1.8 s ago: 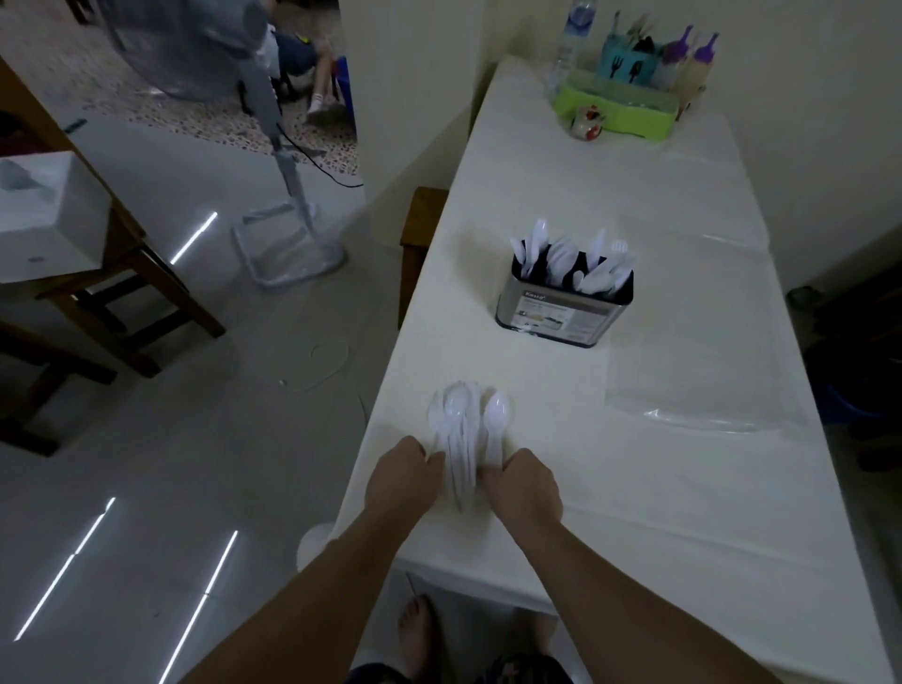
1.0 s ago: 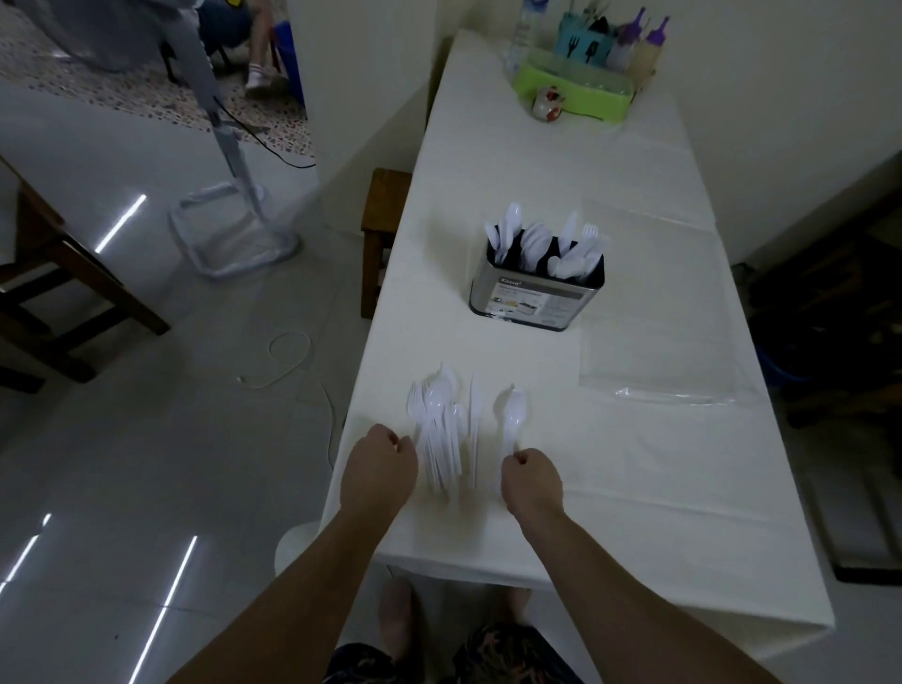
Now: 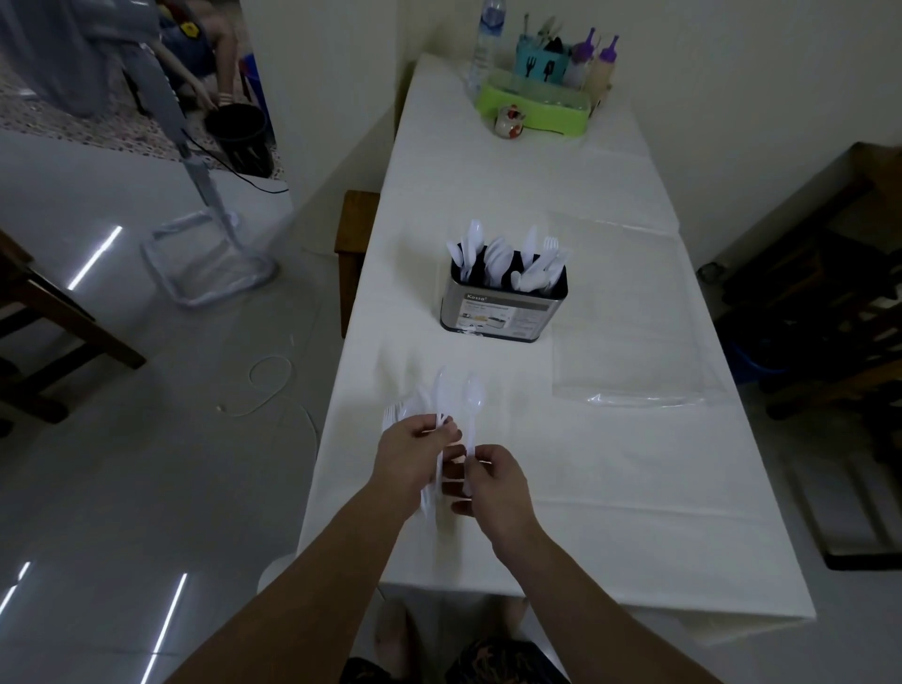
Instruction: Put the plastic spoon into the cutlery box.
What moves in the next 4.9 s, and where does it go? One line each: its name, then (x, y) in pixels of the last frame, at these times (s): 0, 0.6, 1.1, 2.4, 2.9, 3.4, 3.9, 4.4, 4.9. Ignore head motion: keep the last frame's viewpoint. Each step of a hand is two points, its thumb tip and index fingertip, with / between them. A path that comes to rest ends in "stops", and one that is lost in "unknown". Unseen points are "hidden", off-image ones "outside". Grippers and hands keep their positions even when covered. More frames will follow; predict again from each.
bunch of white plastic spoons: (469, 423) (445, 421) (447, 418) (415, 412) (364, 416) (347, 434) (349, 437) (368, 431) (345, 431)
left hand: (452, 426)/(456, 426) (439, 431)/(450, 424) (444, 424)/(454, 421) (407, 408)/(428, 423) (366, 419)/(378, 430) (356, 445)/(365, 455) (354, 443)/(370, 453) (373, 430)/(392, 453) (361, 431)/(368, 445)
right hand: (471, 457)/(460, 456) (454, 453)/(452, 461) (466, 446)/(453, 466) (442, 440)/(432, 439) (410, 464)/(404, 460) (387, 461)/(412, 465) (396, 455)/(398, 470) (373, 455)/(366, 470) (441, 468)/(443, 493)

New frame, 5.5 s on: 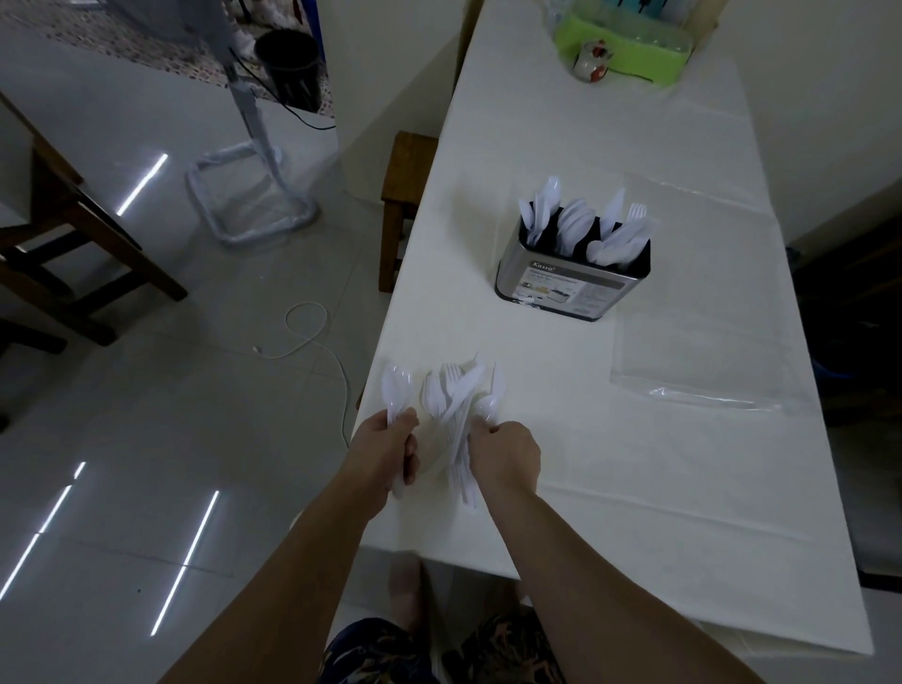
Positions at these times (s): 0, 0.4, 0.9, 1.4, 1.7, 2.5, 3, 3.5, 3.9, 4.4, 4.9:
bunch of white plastic spoons: (396, 409) (393, 411) (400, 406) (423, 404) (352, 415) (391, 419) (408, 414) (503, 403) (564, 383) (575, 385) (587, 375)
left hand: (411, 415)/(419, 429) (406, 416)/(416, 429) (410, 413)/(422, 428) (426, 404)/(445, 439) (378, 412)/(375, 434) (410, 442)/(407, 448) (424, 424)/(433, 440) (524, 420)/(527, 445) (571, 378)/(562, 419) (601, 404)/(577, 424) (594, 379)/(588, 422)
right hand: (484, 422)/(481, 452) (489, 423)/(486, 444) (494, 432)/(502, 457) (435, 406)/(428, 428) (430, 428)/(426, 427) (461, 444)/(470, 456) (483, 433)/(490, 440) (520, 380)/(512, 352) (573, 359)/(576, 342) (588, 367)/(598, 329) (612, 371)/(601, 353)

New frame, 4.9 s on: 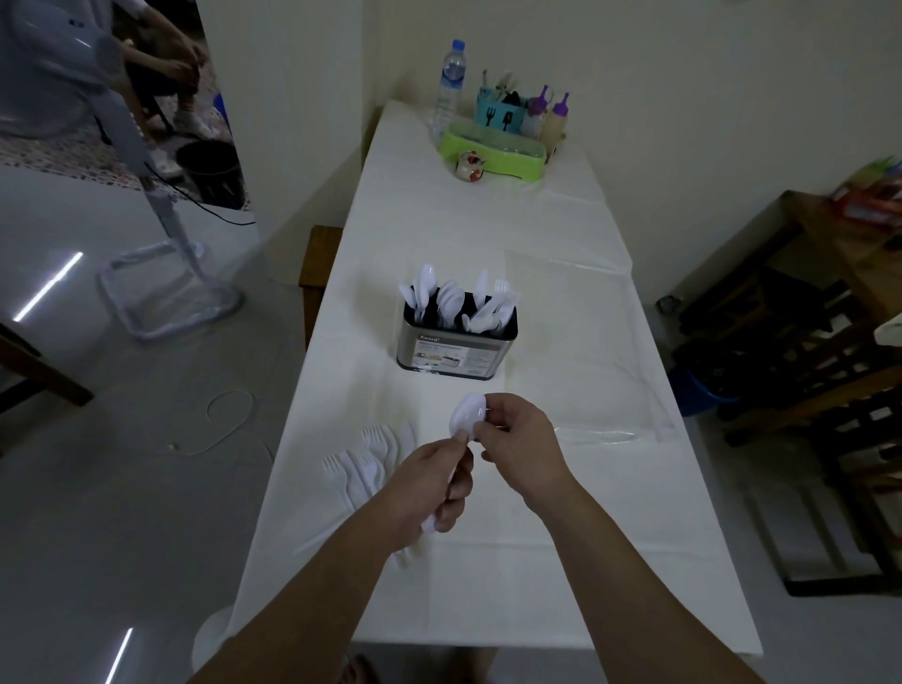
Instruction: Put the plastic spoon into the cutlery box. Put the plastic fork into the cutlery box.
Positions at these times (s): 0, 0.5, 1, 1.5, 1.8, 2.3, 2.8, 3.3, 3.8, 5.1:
bunch of white plastic spoons: (462, 430) (461, 412) (452, 325) (434, 298) (427, 307) (414, 303) (419, 310) stops
bunch of white plastic knives: hidden hidden (370, 496) (370, 496) (370, 496) (370, 496) (375, 508) (344, 496) (302, 490) (321, 491)
left hand: (464, 433)/(460, 472) (472, 422)/(457, 448) (449, 352)/(437, 362) (416, 359)/(407, 315) (417, 356)/(411, 311) (349, 360)/(356, 337) (372, 515)/(358, 509) (341, 506)/(335, 510) (303, 499)/(319, 514) (329, 496)/(341, 503)
right hand: (480, 424)/(469, 410) (471, 388)/(464, 389) (472, 302)/(460, 303) (453, 260)/(443, 257) (434, 294)/(428, 295) (416, 301)/(424, 282) (414, 456)/(414, 443) (414, 519)/(421, 510) (386, 524)/(394, 529) (380, 523)/(381, 542)

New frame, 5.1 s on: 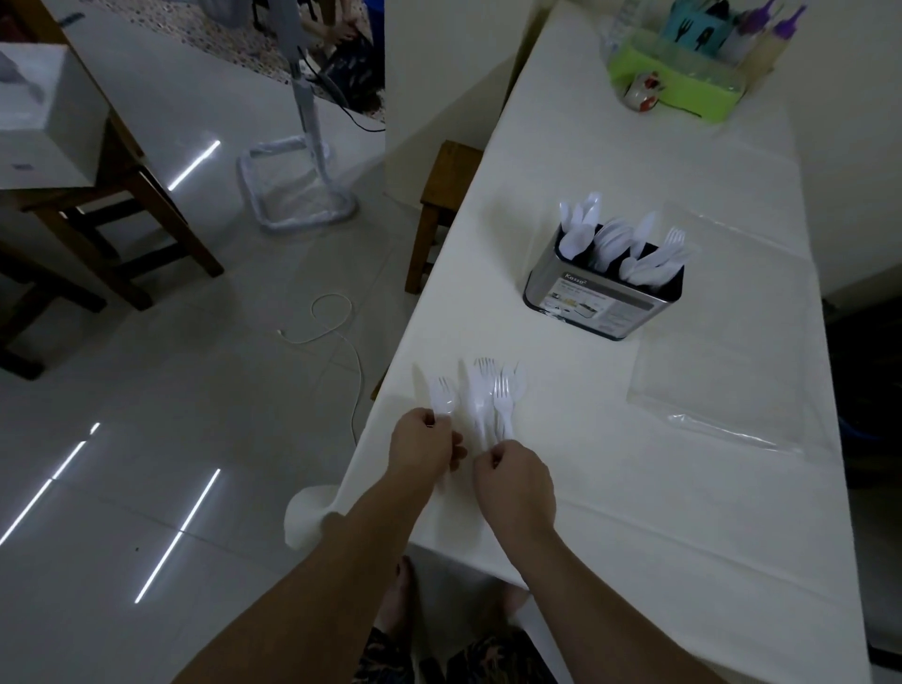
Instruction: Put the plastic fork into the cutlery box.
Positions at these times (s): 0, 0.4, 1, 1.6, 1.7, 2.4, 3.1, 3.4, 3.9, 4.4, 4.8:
bunch of white plastic knives: (438, 406) (441, 407) (443, 416) (443, 414) (446, 414) (447, 416) (484, 411) (473, 404) (427, 411) (416, 426) (453, 412)
white plastic fork: hidden hidden hidden (527, 422) (527, 421) (562, 422) (562, 395) stops
left hand: (441, 414)/(451, 423) (440, 405)/(451, 420) (442, 419)/(453, 441) (443, 421)/(454, 436) (444, 422)/(454, 437) (448, 423)/(456, 440) (485, 416)/(493, 440) (473, 402)/(476, 424) (429, 408)/(441, 416) (424, 422)/(433, 431) (460, 407)/(465, 426)
right hand: (486, 453)/(483, 472) (488, 448)/(487, 453) (511, 447)/(509, 452) (505, 451)/(511, 473) (505, 449)/(510, 469) (542, 442)/(551, 445) (497, 450)/(487, 457) (473, 442)/(461, 443) (504, 413)/(502, 434) (525, 412)/(526, 427) (506, 415)/(500, 416)

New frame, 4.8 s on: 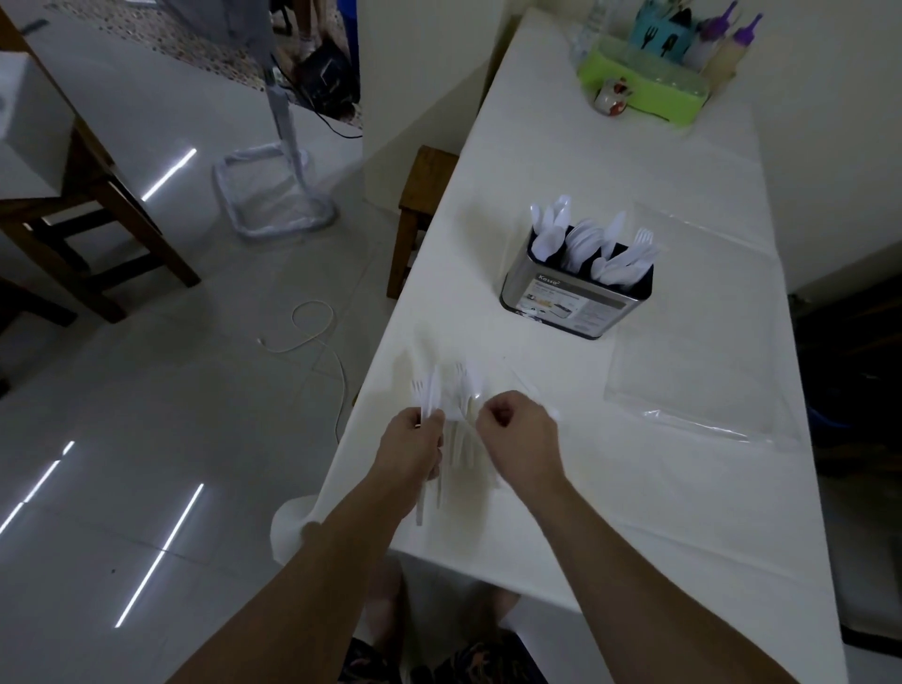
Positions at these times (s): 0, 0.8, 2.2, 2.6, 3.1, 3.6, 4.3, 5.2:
bunch of white plastic knives: (430, 416) (395, 426) (425, 411) (412, 418) (425, 424) (491, 427) (557, 397) (701, 315)
white plastic fork: (414, 424) (414, 424) (414, 424) (427, 446) (437, 452) (423, 428) stops
white plastic fork: hidden hidden (493, 404) (493, 404) (522, 420) hidden hidden hidden
left hand: (438, 411)/(443, 429) (405, 421)/(416, 434) (430, 405)/(442, 440) (423, 411)/(435, 435) (436, 414)/(447, 439) (508, 459)/(507, 474) (572, 416)/(562, 412) (664, 340)/(647, 359)
right hand: (483, 417)/(478, 418) (501, 438)/(499, 449) (429, 441)/(435, 445) (498, 437)/(501, 440) (520, 446)/(523, 458) (486, 397)/(499, 377) (556, 372)/(562, 370) (716, 300)/(719, 298)

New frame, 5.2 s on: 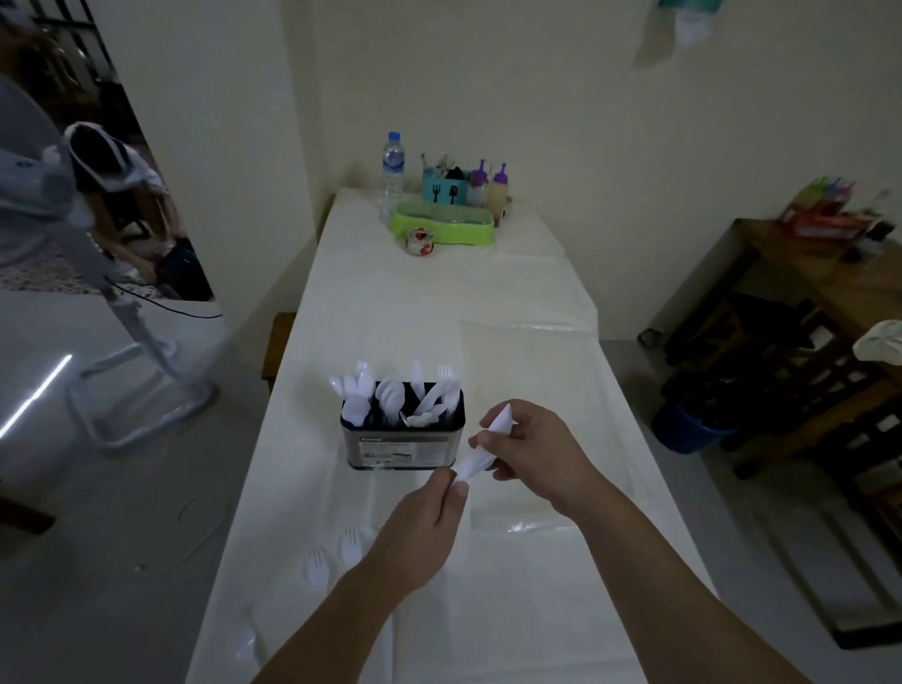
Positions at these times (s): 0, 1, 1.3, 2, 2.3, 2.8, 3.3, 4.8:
bunch of white plastic knives: (483, 448) (473, 388) (455, 372) (430, 384) (424, 382) (425, 399) stops
white plastic fork: (255, 646) (255, 646) (255, 646) (255, 646) (255, 646) (255, 646) outside (285, 598)
white plastic fork: (318, 581) (318, 581) (318, 581) (318, 581) (318, 581) (318, 581) (318, 581) (302, 592)
left hand: (463, 481)/(460, 501) (409, 405)/(432, 394) (408, 391)/(426, 399) (400, 413)/(419, 406) (403, 421)/(429, 391) (326, 505)/(341, 476) (265, 627)/(249, 639) (301, 609)/(307, 622)
right hand: (484, 436)/(486, 433) (491, 365)/(491, 364) (467, 351)/(469, 353) (434, 394)/(434, 384) (433, 396)/(431, 390) (430, 433)/(431, 407) (347, 626)/(360, 625) (350, 631)/(364, 633)

